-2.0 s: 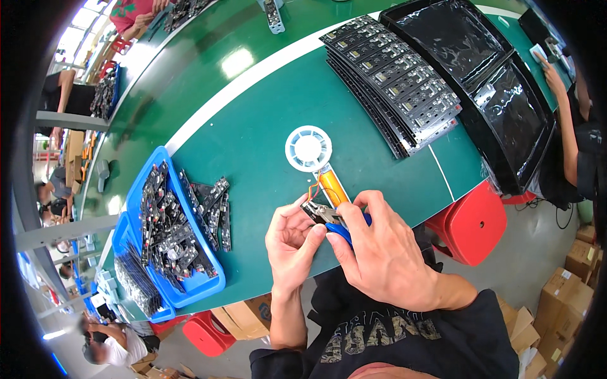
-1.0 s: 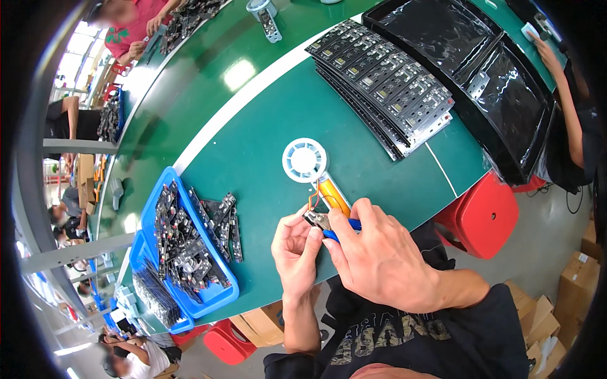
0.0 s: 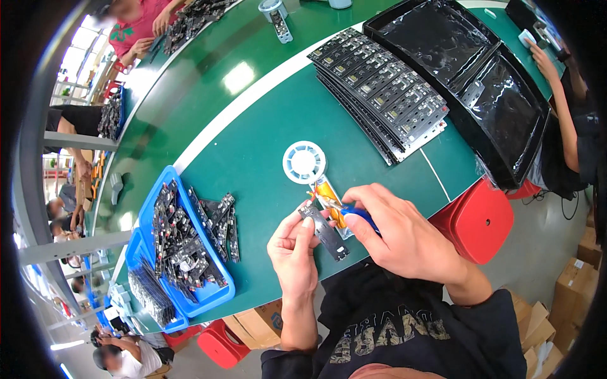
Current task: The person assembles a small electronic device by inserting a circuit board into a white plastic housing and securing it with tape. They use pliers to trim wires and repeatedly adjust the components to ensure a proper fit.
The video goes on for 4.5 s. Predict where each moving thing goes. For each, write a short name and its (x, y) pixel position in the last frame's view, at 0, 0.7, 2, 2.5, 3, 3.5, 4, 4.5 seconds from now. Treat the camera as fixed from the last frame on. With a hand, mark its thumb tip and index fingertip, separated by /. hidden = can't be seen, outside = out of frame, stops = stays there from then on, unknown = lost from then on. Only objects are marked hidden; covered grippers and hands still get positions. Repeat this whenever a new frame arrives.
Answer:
blue-handled cutting pliers: (353, 213) (343, 226) (340, 226) (338, 225) (345, 214) (380, 205) (365, 158) (382, 150)
narrow black circuit board: (324, 232) (324, 231) (321, 224) (319, 223) (325, 238) (277, 225) (278, 204) (278, 204)
left hand: (307, 220)/(307, 201) (314, 226)/(310, 210) (317, 229)/(310, 212) (319, 228)/(311, 212) (308, 224)/(308, 206) (269, 210)/(260, 197) (342, 217)/(300, 195) (329, 211)/(299, 194)
right hand: (349, 221)/(353, 205) (342, 242)/(347, 214) (336, 241)/(344, 212) (334, 240)/(342, 213) (345, 217)/(341, 207) (380, 212)/(372, 194) (365, 168)/(358, 137) (390, 155)/(379, 131)

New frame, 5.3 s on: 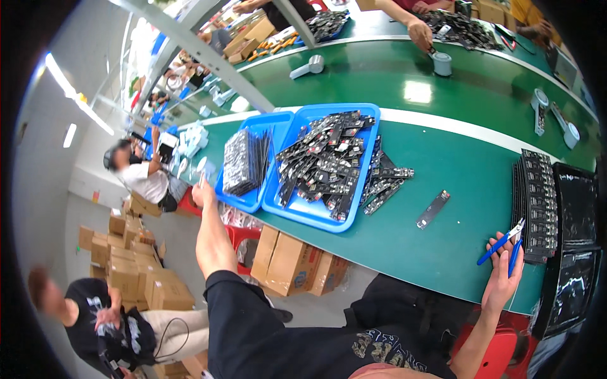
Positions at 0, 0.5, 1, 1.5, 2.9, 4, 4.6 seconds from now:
blue-handled cutting pliers: (506, 244) (509, 246) (504, 245) (493, 211) (485, 169) stops
white handheld fan housing with orange battery: (204, 176) (211, 157) (206, 159) hidden (233, 152) stops
left hand: (205, 178)/(199, 183) (214, 156)/(210, 158) (207, 171)/(205, 172) (199, 134)/(193, 129) (430, 105)/(425, 106) stops
right hand: (508, 251)/(511, 233) (507, 252)/(512, 235) (500, 252)/(506, 233) (484, 215)/(495, 199) (480, 177)/(491, 159) (481, 178)/(490, 160) (480, 179)/(487, 164)

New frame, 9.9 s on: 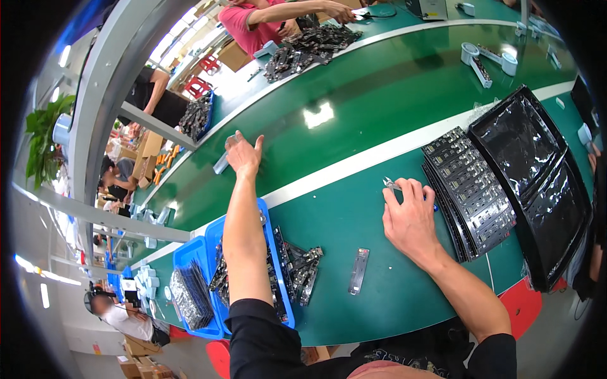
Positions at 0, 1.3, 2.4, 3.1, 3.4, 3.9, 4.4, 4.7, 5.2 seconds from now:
white handheld fan housing with orange battery: (227, 155) (226, 166) (233, 170) (254, 137) (427, 234) (432, 295) (424, 291) (421, 292) (428, 291)
left hand: (263, 138)/(235, 132) (274, 155)/(248, 147) (256, 144)/(247, 169) (292, 137)/(265, 141) (375, 205)/(346, 194) (392, 279)/(373, 278) (401, 287)/(393, 267) (399, 282)/(393, 260) (397, 281)/(396, 260)
right hand: (389, 209)/(389, 193) (392, 204)/(391, 188) (389, 205)/(389, 188) (383, 200)/(385, 183) (409, 191)/(419, 161) (468, 233)/(450, 208) (488, 265)/(471, 249) (479, 294)/(469, 269) (475, 300)/(467, 272)

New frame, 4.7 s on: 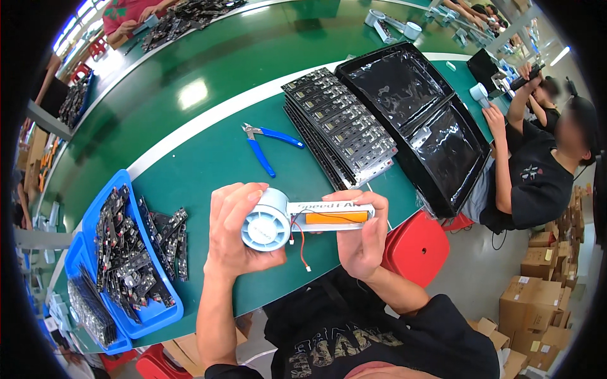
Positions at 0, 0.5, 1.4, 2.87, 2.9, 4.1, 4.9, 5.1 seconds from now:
white handheld fan housing with orange battery: (296, 218) (298, 217) (294, 217) (290, 218) (290, 219) (282, 216) (262, 216) (262, 217)
left hand: (276, 228)/(256, 192) (275, 227)/(260, 192) (273, 224)/(254, 186) (274, 230)/(236, 186) (274, 231)/(235, 186) (268, 226)/(210, 159) (254, 222)/(195, 152) (257, 220)/(196, 153)
right hand: (374, 220)/(354, 197) (371, 228)/(352, 201) (374, 216)/(347, 203) (370, 217)/(336, 209) (370, 217)/(336, 208) (348, 237)/(317, 210) (313, 262)/(296, 235) (314, 262)/(295, 237)

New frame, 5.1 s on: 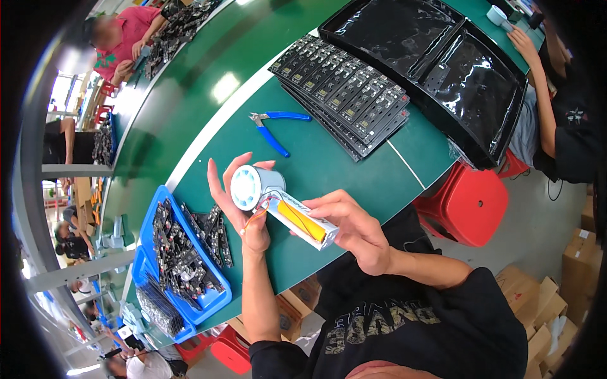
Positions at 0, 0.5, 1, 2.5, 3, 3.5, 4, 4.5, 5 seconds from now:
narrow black circuit board: hidden hidden hidden (238, 206) (238, 206) (238, 206) (252, 204) (257, 218) (288, 216)
white handheld fan housing with orange battery: (274, 201) (277, 210) (305, 214) (317, 198) (312, 197) (310, 200) (309, 199) (306, 199) (311, 194)
left hand: (268, 205)/(207, 158) (273, 211)/(210, 159) (285, 215)/(240, 150) (308, 217)/(301, 198) (311, 206)/(302, 194) (240, 190)/(239, 181) (268, 200)/(254, 184) (284, 207)/(273, 195) (305, 210)/(302, 202)
right hand: (337, 236)/(309, 215) (338, 239)/(316, 228) (314, 256)/(313, 249) (341, 203)/(331, 189) (324, 198)/(314, 179) (320, 197)/(320, 193) (317, 199)/(313, 193) (313, 192)/(314, 189) (313, 186)/(314, 184)

